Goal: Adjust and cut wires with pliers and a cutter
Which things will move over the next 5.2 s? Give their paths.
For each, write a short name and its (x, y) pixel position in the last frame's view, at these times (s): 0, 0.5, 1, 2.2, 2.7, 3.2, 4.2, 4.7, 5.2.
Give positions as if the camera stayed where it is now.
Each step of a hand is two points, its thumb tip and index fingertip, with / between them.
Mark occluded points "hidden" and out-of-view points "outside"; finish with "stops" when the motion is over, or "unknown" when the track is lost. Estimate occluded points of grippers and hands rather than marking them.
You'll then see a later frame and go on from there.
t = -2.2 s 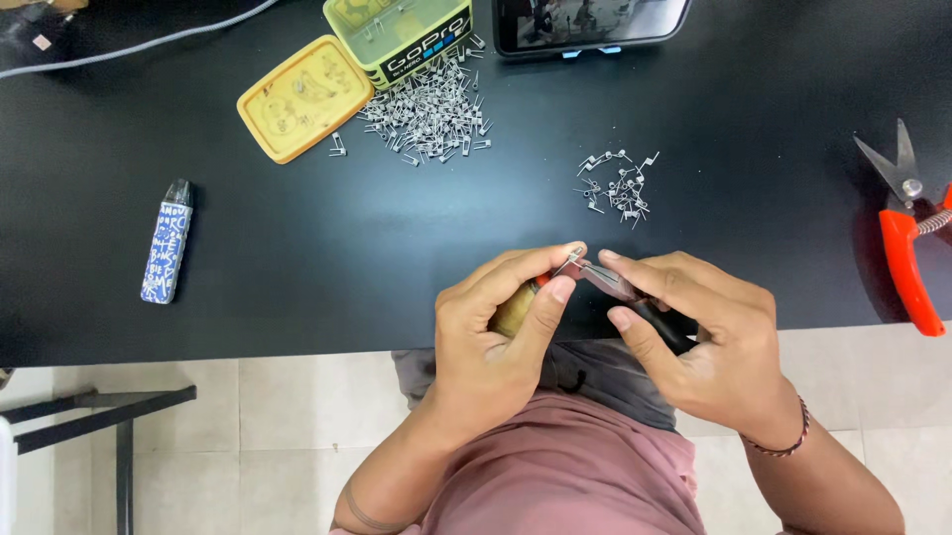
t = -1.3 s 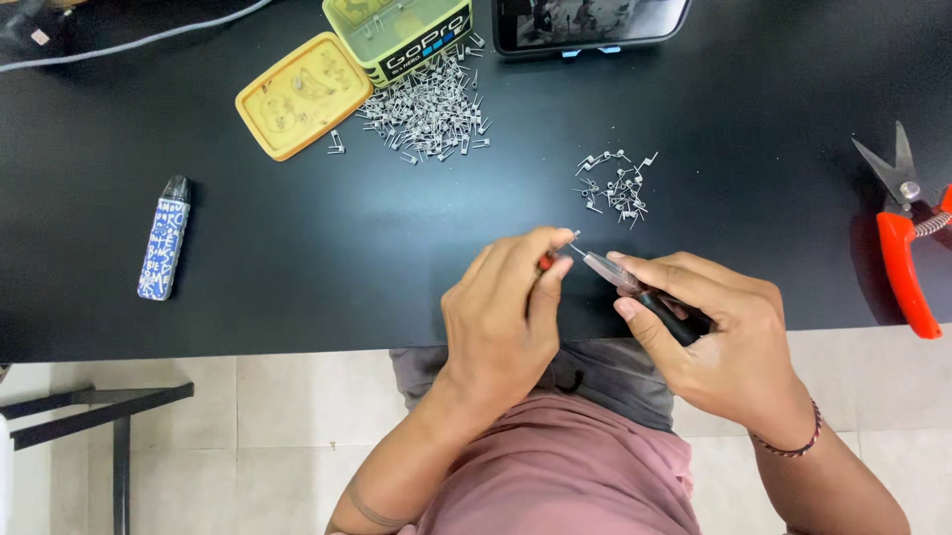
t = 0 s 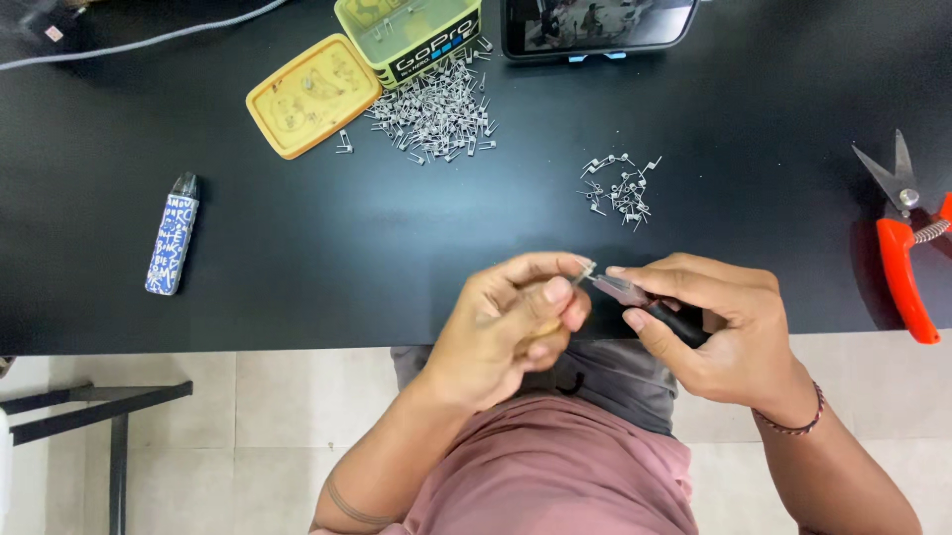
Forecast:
black-handled needle-nose pliers: (650, 305) (647, 304) (640, 308) (679, 357) (663, 350) (659, 335) (648, 338) (641, 349) (645, 352)
wooden-handled rod tool with orange collar: (553, 312) (537, 305) (533, 298) hidden hidden hidden hidden hidden hidden
small wire coil: (588, 270) (585, 273) (580, 275) (574, 314) (581, 321) (571, 326) (553, 321) (557, 332) (559, 335)
left hand: (565, 288)/(578, 266) (568, 278)/(597, 264) (570, 275)/(584, 266) (562, 317)/(570, 302) (565, 322)/(571, 312) (560, 331)/(559, 329) (539, 309)/(549, 307) (543, 319)/(554, 323) (546, 320)/(558, 325)
right hand: (627, 306)/(618, 277) (622, 308)/(612, 278) (616, 317)/(608, 284) (649, 338)/(652, 310) (639, 320)/(638, 301) (623, 322)/(620, 297) (622, 326)/(622, 296) (612, 333)/(615, 306) (620, 330)/(621, 310)

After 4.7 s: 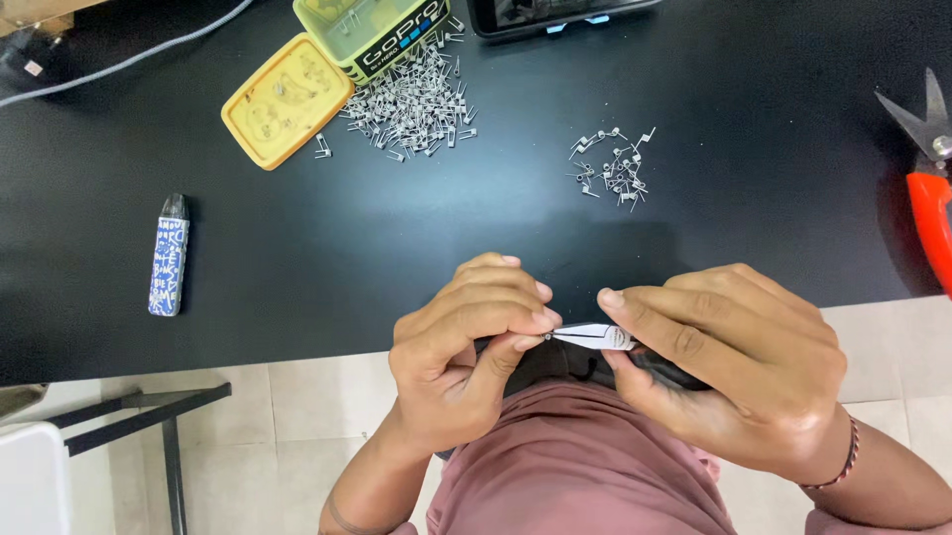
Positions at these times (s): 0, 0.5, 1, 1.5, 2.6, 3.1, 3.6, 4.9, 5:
black-handled needle-nose pliers: (640, 348) (644, 352) (650, 352) (662, 353) (627, 290) (621, 345) (607, 336) (620, 338) (619, 338)
wooden-handled rod tool with orange collar: hidden hidden hidden hidden (497, 321) (475, 312) (485, 308) (492, 304) (493, 304)
small wire coil: (547, 336) (549, 340) (555, 342) (553, 341) (577, 309) (537, 310) (551, 300) (561, 299) (564, 299)
left hand: (530, 325)/(541, 328) (532, 326)/(547, 330) (541, 325)/(551, 330) (536, 326)/(552, 333) (562, 305)/(568, 297) (520, 304)/(531, 299) (533, 296)/(539, 292) (540, 292)/(547, 287) (544, 293)/(552, 287)
right hand: (609, 332)/(609, 303) (617, 329)/(615, 307) (621, 332)/(617, 313) (634, 336)/(633, 312) (581, 311)/(595, 285) (606, 325)/(608, 299) (594, 314)/(594, 299) (608, 319)/(609, 300) (605, 316)/(605, 298)

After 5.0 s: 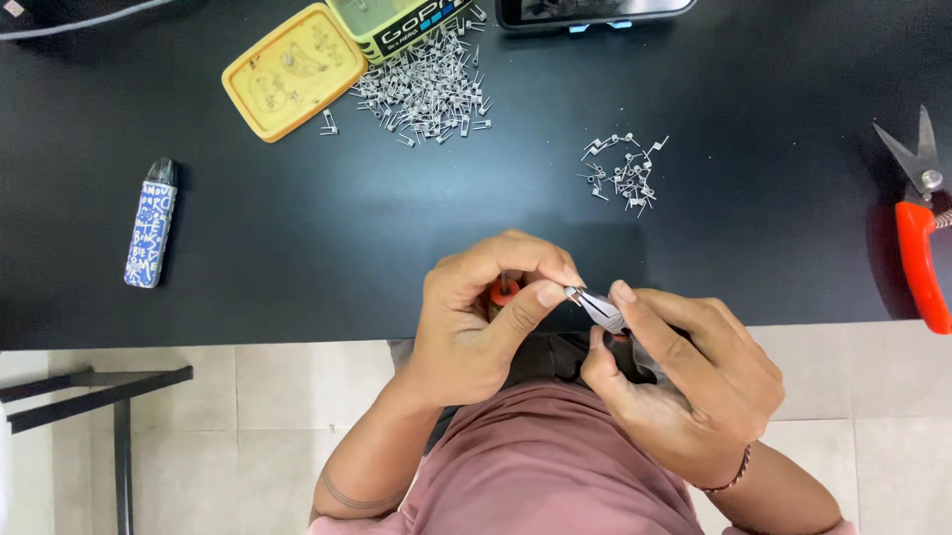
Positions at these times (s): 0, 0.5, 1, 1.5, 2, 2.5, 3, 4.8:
black-handled needle-nose pliers: (623, 336) (618, 341) (620, 340) (621, 329) (778, 203) (781, 195) stops
wooden-handled rod tool with orange collar: (504, 293) (499, 287) (500, 284) (506, 284) (481, 314) (480, 350) (500, 359) (505, 314)
red-handled cutter: (931, 213) (931, 213) (931, 213) (931, 213) (931, 213) outside (627, 400) (675, 357)
small wire coil: (573, 293) (568, 286) (568, 284) (577, 283) (545, 297) (523, 323) (545, 331) (550, 299)
left hand: (558, 284)/(566, 279) (551, 278)/(559, 272) (551, 277)/(559, 270) (560, 275)/(571, 271) (530, 298)/(536, 295) (515, 331)/(506, 322) (533, 340)/(525, 334) (532, 299)/(530, 293)
right hand: (608, 314)/(613, 295) (603, 322)/(617, 302) (605, 321)/(617, 299) (609, 313)/(626, 291) (761, 207)/(790, 164) (908, 213)/outside (668, 428)/(575, 361) (655, 367)/(591, 319)

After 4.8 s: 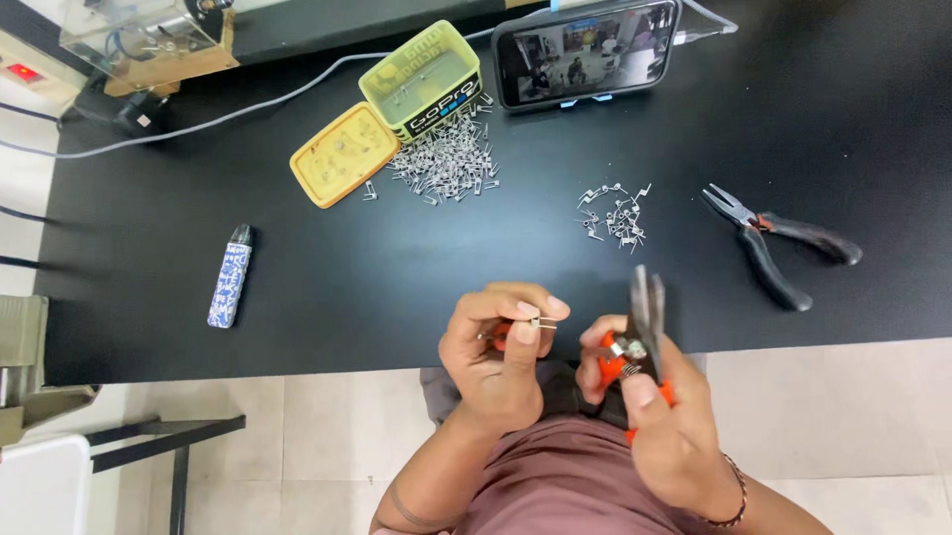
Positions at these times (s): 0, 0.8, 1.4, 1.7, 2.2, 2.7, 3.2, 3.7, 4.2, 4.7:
black-handled needle-nose pliers: (760, 230) (760, 230) (669, 389) (625, 375) (628, 382) (616, 365) (625, 373) (655, 376) (629, 378) (652, 357)
wooden-handled rod tool with orange collar: (501, 336) (496, 336) (495, 338) (498, 343) (493, 339) (504, 332) (507, 334) (497, 330) (496, 329) (451, 292)
red-handled cutter: (635, 364) (804, 291) (916, 243) stops
small wire coil: (538, 322) (556, 342) (551, 338) (562, 342) (558, 334) (565, 328) (572, 334) (553, 329) (551, 328) hidden
left hand: (522, 323)/(522, 319) (546, 334)/(552, 331) (538, 332)/(543, 328) (540, 336)/(549, 330) (534, 330)/(540, 322) (546, 324)/(551, 320) (548, 327)/(564, 323) (537, 323)/(552, 319) (538, 320)/(552, 323) (499, 268)/(498, 251)

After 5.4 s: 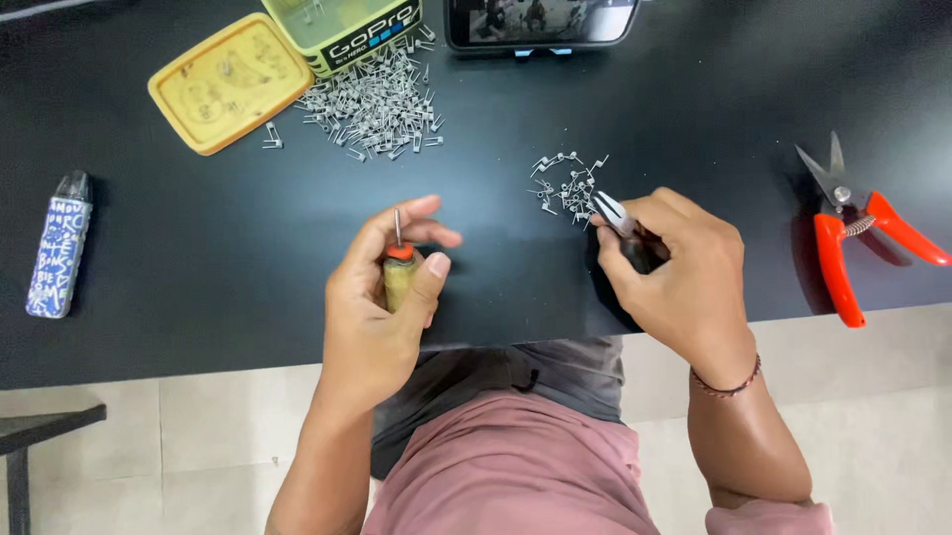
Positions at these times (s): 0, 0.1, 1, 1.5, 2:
black-handled needle-nose pliers: (634, 239) (626, 232) (662, 281) (641, 313) (603, 296)
wooden-handled rod tool with orange collar: (399, 267) (399, 266) (506, 338) (485, 315) (465, 294)
small wire coil: hidden hidden (596, 271) (586, 285) (513, 250)
left hand: (436, 256)/(429, 201) (440, 259)/(435, 208) (540, 311)/(552, 274) (563, 300)/(579, 277) (509, 275)/(515, 240)
right hand: (611, 225)/(608, 235) (602, 221)/(609, 233) (598, 269)/(607, 276) (584, 286)/(597, 291) (583, 299)/(568, 254)

